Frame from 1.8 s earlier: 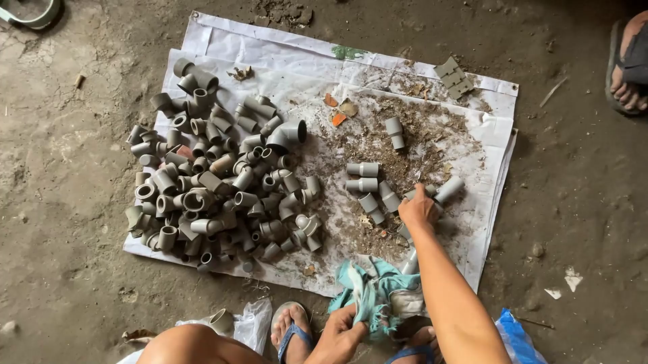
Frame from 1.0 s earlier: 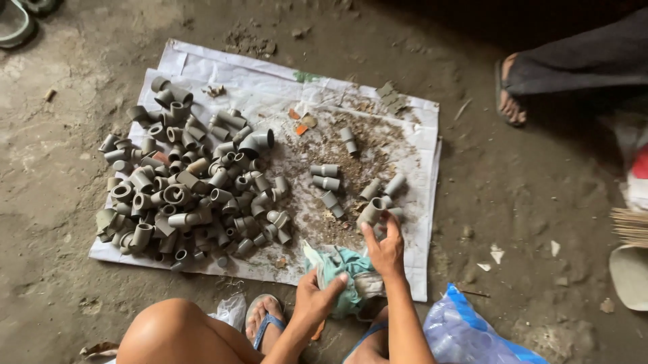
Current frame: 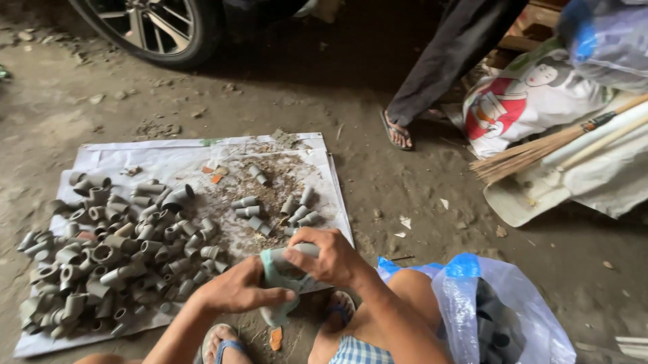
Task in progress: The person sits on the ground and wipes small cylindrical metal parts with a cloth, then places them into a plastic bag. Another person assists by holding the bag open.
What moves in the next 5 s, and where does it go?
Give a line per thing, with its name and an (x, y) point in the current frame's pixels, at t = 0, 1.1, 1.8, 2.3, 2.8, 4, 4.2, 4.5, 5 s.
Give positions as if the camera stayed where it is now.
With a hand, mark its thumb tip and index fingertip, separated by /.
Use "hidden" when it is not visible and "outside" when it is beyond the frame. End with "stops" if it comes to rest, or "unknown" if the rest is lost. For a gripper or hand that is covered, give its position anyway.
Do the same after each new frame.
teal and grey cloth rag: (280, 283) (286, 291) (269, 260) (269, 276) (256, 297) (264, 283) (266, 268) (294, 298) (299, 267)
grey pipe coupling: (303, 253) (314, 243) (321, 244) (316, 277) (295, 294) (264, 258) (280, 269) (268, 264) (269, 246)
left hand: (293, 295)/(297, 283) (291, 316)/(300, 313) (278, 255)/(275, 274) (302, 327)/(305, 307) (285, 303)/(316, 307) (283, 254)/(290, 260) (300, 287)/(297, 274) (279, 288)/(285, 264) (301, 283)/(287, 270)
right hand: (286, 255)/(291, 249) (327, 225)/(307, 241) (318, 246)/(324, 239) (312, 267)/(316, 267) (307, 276)/(301, 278) (277, 321)/(287, 276) (316, 251)/(315, 220) (314, 256)/(308, 260) (292, 237)/(297, 239)

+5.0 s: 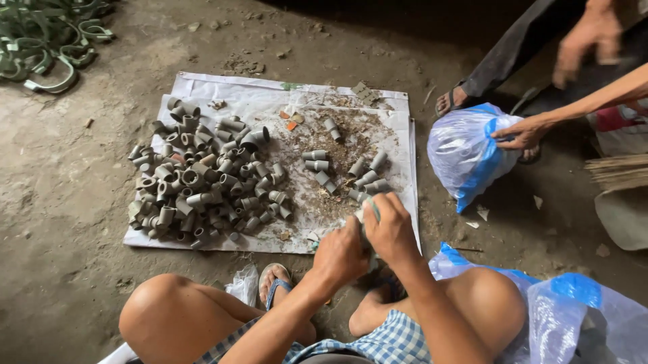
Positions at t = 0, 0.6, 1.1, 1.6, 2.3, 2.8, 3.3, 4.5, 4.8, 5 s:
teal and grey cloth rag: (369, 238) (370, 235) (353, 251) (355, 255) (351, 275) (358, 276) (363, 272) (380, 257) (386, 257) (356, 255)
grey pipe coupling: (347, 211) (352, 191) (389, 192) (378, 201) (366, 232) (366, 240) (325, 214) (400, 220) (418, 225) (414, 237)
left hand: (368, 254)/(356, 237) (362, 189)/(382, 198) (389, 215)/(459, 235) (556, 360)/(547, 279) (352, 211)/(344, 233) (365, 226)/(359, 223) (322, 184)/(315, 210) (377, 212)/(388, 211) (397, 255)/(384, 262) (393, 247)/(386, 253)
right hand: (368, 205)/(372, 209) (386, 235)/(370, 235) (402, 211)/(378, 212) (392, 218)/(374, 217) (357, 258)/(356, 240) (368, 259)/(352, 242) (388, 251)/(381, 250) (398, 223)/(401, 213) (420, 227)/(431, 221) (408, 262)/(412, 224)

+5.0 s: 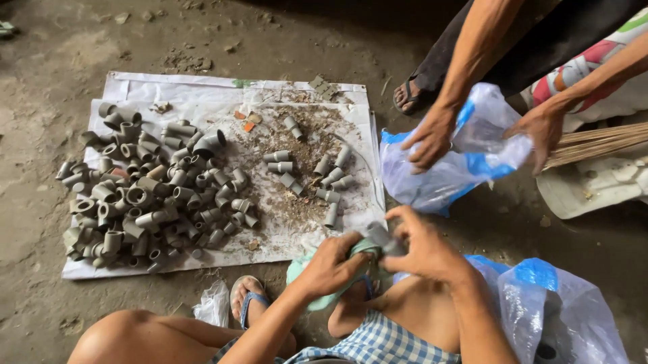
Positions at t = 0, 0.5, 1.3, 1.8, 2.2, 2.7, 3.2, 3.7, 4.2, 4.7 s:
teal and grey cloth rag: (329, 268) (319, 265) (298, 245) (297, 240) (296, 235) (295, 228) (295, 152) (301, 186) (303, 179) (309, 159)
grey pipe coupling: (385, 240) (532, 174) hidden hidden hidden hidden hidden hidden hidden hidden
dusty grey pipe coupling: (323, 165) (323, 165) (323, 165) (323, 165) (319, 164) (327, 159) (328, 144) (329, 124) (290, 109) (282, 102)
left hand: (366, 255)/(359, 261) (339, 263)/(333, 256) (292, 259)/(301, 257) unknown
right hand: (382, 266)/(382, 227) (533, 154)/(516, 166) (447, 132)/(449, 126) (324, 166)/(330, 170) (316, 168)/(326, 174) (334, 170)/(330, 158) (339, 174)/(342, 133) (319, 192)/(314, 154) (321, 199)/(327, 199) (327, 139)/(329, 125)

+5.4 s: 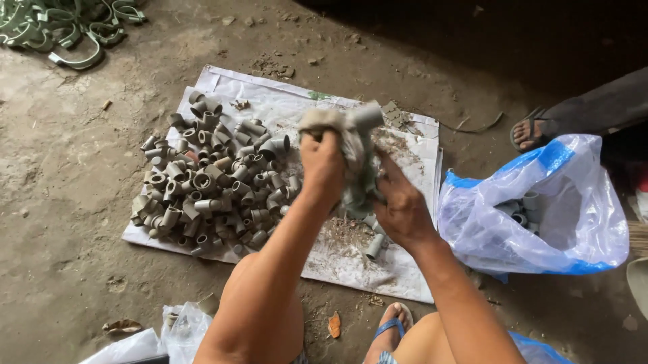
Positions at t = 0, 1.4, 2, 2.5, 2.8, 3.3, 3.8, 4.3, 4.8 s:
teal and grey cloth rag: (350, 157) (398, 157) (378, 175) (393, 189) (393, 179) (391, 190) (387, 197) (395, 196) (393, 190)
dusty grey pipe coupling: (364, 117) hidden hidden (366, 137) (375, 142) (390, 152) (407, 161) (412, 164) (421, 156)
left hand: (346, 126)/(351, 130) (387, 146)/(393, 157) (356, 120)/(365, 132) (353, 117)/(365, 126) (390, 151)/(394, 157) (381, 149)/(383, 168) (383, 148)/(387, 167) (381, 138)/(371, 125) (346, 128)/(343, 126)
right hand: (369, 187)/(367, 178) (382, 195)/(384, 212) (401, 183)/(401, 196) (439, 167)/(455, 131) (408, 186)/(437, 130) (397, 170)/(421, 139) (402, 171)/(423, 137) (421, 165)/(440, 144) (447, 165)/(466, 137)

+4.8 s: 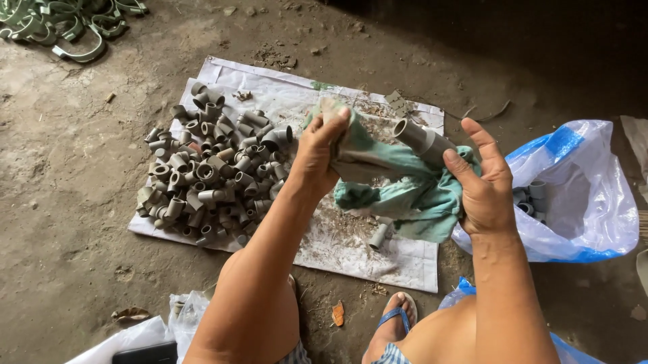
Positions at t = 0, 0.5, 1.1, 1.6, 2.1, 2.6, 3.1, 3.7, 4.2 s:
teal and grey cloth rag: (395, 177) (397, 179) (397, 177) (399, 181) (385, 186) (384, 182) (391, 188) (402, 193) (399, 191)
dusty grey pipe coupling: (423, 142) (423, 142) (429, 143) (418, 151) (405, 161) (402, 156) (403, 157) hidden hidden
left hand: (347, 114)/(344, 112) (367, 125)/(369, 119) (351, 120)/(346, 104) (392, 165)/(378, 115) (383, 171)/(368, 105) (385, 167)/(367, 121) (389, 173)/(372, 130) (392, 181)/(385, 143) (393, 178)/(386, 145)
right hand: (450, 151)/(469, 122) (449, 151)/(459, 123) (456, 153)/(461, 125) (439, 157)/(461, 115) (413, 181)/(436, 128) (404, 170)/(435, 120) (413, 169)/(442, 128) (418, 164)/(430, 144) (420, 159)/(430, 144)

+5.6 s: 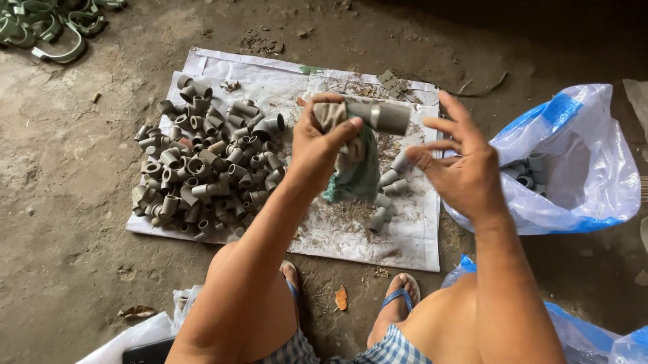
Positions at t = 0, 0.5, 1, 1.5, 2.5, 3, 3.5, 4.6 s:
teal and grey cloth rag: (350, 154) (360, 154) (354, 197) (341, 159) (369, 145) (338, 153) (304, 125) (341, 126)
dusty grey pipe coupling: (379, 116) (413, 152) (453, 147) (447, 146) outside hidden hidden hidden
grey pipe coupling: (378, 219) (378, 219) (378, 219) (378, 219) (378, 219) (378, 219) (378, 219) (424, 164)
left hand: (363, 125)/(344, 100) (390, 174)/(393, 140) (345, 121)/(343, 105) (347, 137)/(351, 93) (373, 144)/(364, 82) (349, 121)/(317, 83) (313, 112)/(285, 80) (338, 117)/(327, 73)
right hand: (403, 153)/(438, 104) (430, 129)/(413, 163) (469, 123)/(445, 143) (462, 124)/(438, 142) outside unknown

